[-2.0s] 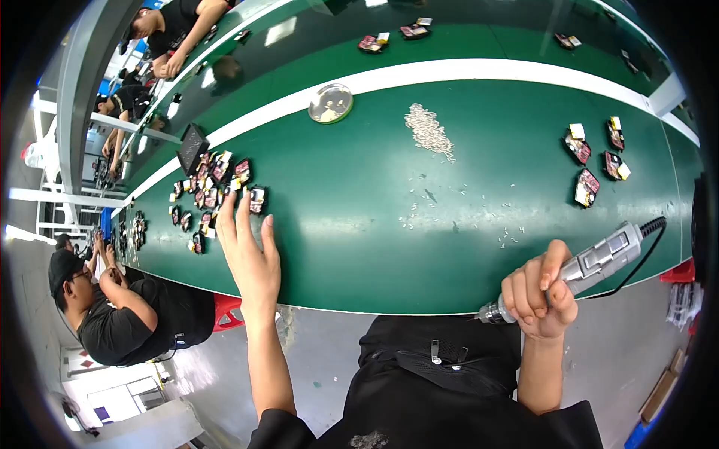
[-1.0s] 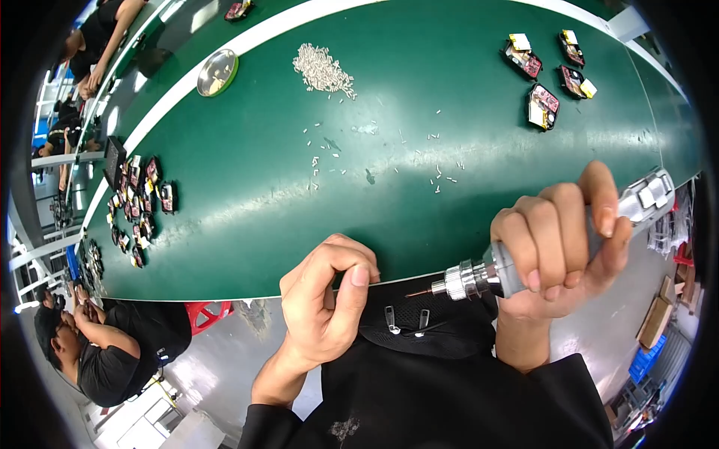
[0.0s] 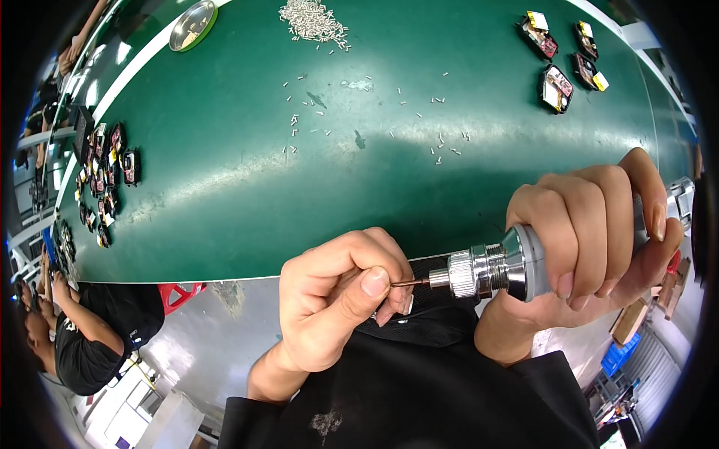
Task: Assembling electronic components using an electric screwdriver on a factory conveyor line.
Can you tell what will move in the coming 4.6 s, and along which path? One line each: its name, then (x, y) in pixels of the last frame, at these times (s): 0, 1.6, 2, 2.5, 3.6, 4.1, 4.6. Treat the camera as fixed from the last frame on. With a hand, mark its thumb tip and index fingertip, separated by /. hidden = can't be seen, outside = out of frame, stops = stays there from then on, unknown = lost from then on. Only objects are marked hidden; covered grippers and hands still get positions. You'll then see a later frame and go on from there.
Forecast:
grey electric screwdriver: (545, 256) (531, 192) (537, 191) (506, 251) (465, 270) (497, 260) (442, 208)
black module with red circuit board: hidden (175, 9) (205, 143) (293, 223) (357, 235) (361, 243) (366, 240)
small silver screw: (395, 284) (342, 264) (352, 274) (336, 329) hidden hidden hidden
left hand: (373, 275)/(394, 292) (178, 12)/(169, 0) (213, 188)/(229, 134) (287, 232)/(290, 208) (340, 261)/(344, 234) (335, 272)/(346, 236) (339, 261)/(345, 235)
right hand: (674, 228)/(652, 221) (525, 191)/(498, 200) (537, 185)/(510, 199) (514, 246)/(492, 255) (402, 280)/(402, 281) (676, 283)/(611, 240) (634, 170)/(525, 149)

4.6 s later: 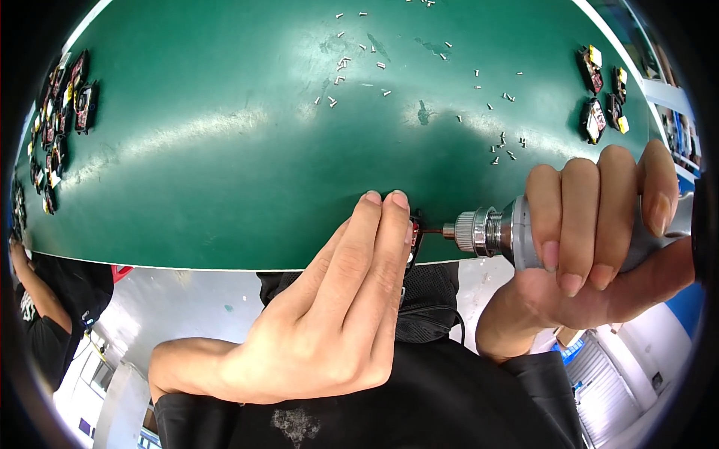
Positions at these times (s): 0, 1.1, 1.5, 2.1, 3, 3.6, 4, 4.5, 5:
grey electric screwdriver: (550, 232) (636, 269) (635, 245) (596, 224) (607, 275) (590, 292) (588, 266) (561, 225) (571, 227)
black module with red circuit board: (411, 238) (79, 165) (33, 154) hidden hidden hidden hidden hidden hidden
small silver screw: hidden hidden hidden hidden hidden (417, 300) (425, 265) (386, 262) (399, 275)
left hand: (360, 256)/(381, 227) (87, 184)/(68, 150) (39, 151)/(37, 145) (288, 135)/(319, 95) (377, 275)/(373, 278) (411, 299)/(415, 300) (422, 264)/(413, 260) unknown

